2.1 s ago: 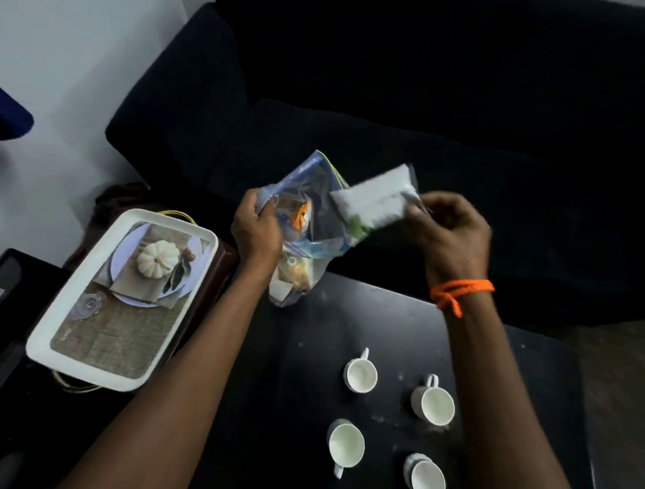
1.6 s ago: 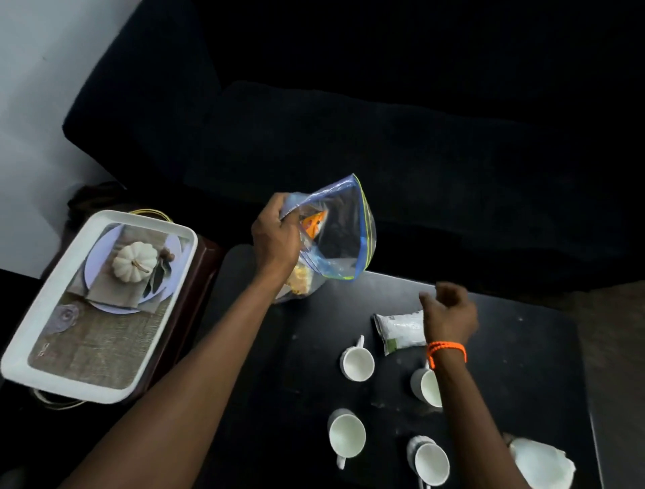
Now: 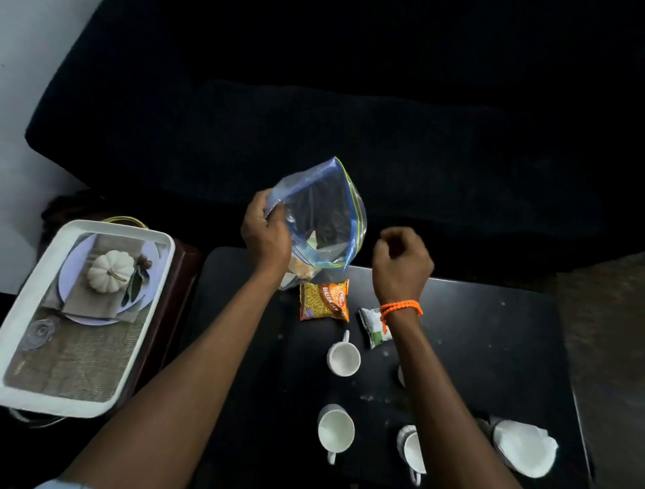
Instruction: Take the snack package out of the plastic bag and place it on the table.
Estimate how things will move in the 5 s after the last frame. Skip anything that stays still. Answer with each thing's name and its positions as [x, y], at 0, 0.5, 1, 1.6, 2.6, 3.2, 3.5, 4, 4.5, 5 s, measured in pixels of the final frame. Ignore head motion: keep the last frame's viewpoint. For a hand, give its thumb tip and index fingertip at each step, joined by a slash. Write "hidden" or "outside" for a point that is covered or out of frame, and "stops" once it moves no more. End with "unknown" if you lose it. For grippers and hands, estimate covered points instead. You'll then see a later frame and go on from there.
clear zip bag with blue seal: [317, 220] [356, 220] [286, 200] [323, 227] [551, 267] outside outside outside outside hidden
brown snack mix packet: [301, 266] [327, 237] [360, 200] [365, 319] stops
left hand: [277, 206]/[283, 197] [317, 208]/[328, 190] [253, 188]/[256, 182] [293, 204]/[301, 194] [586, 283]/[572, 209] outside outside outside [618, 357]/[627, 359] [419, 272]/[424, 269]
right hand: [383, 245]/[381, 236] [326, 217]/[325, 226] [368, 217]/[390, 192] [378, 289]/[410, 270] [549, 278]/[533, 261] outside outside outside outside [481, 302]/[492, 283]

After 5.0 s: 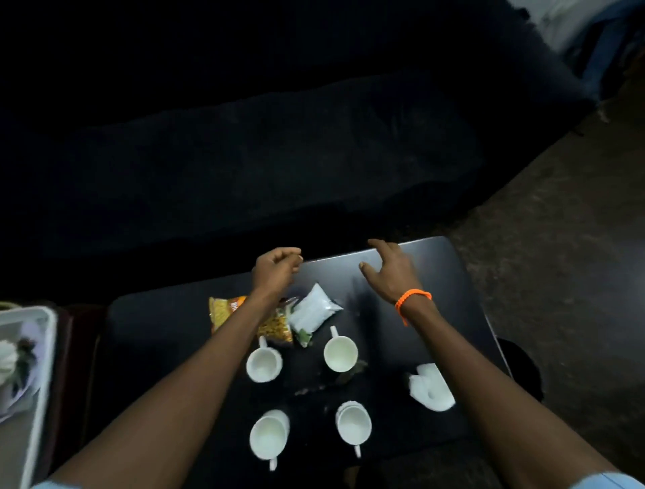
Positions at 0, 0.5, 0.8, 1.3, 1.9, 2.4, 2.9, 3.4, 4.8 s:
green snack packet with white back: [312, 312] [312, 312] [312, 312] [312, 312] [312, 312] [312, 312] [312, 312] [327, 310] [327, 292]
orange and yellow snack packet: [224, 311] [224, 311] [236, 315] [238, 303] [240, 311] [234, 309] stops
brown snack mix packet: [277, 324] [277, 324] [277, 324] [277, 324] [277, 324] [274, 318] [284, 303] [290, 302] [295, 301]
left hand: [298, 259]/[302, 254] [204, 306]/[205, 301] [204, 312]/[206, 338] [222, 308]/[213, 306] [214, 317]/[210, 312] [252, 305]/[255, 301] [260, 301]/[259, 298] [283, 308]/[283, 282] [291, 311]/[294, 281]
right hand: [362, 267]/[372, 245] [260, 287]/[271, 279] [227, 300]/[228, 283] [238, 302]/[247, 289] [242, 300]/[253, 286] [272, 312]/[289, 305] [284, 293]/[290, 276] [321, 293]/[344, 285] [336, 307]/[323, 271]

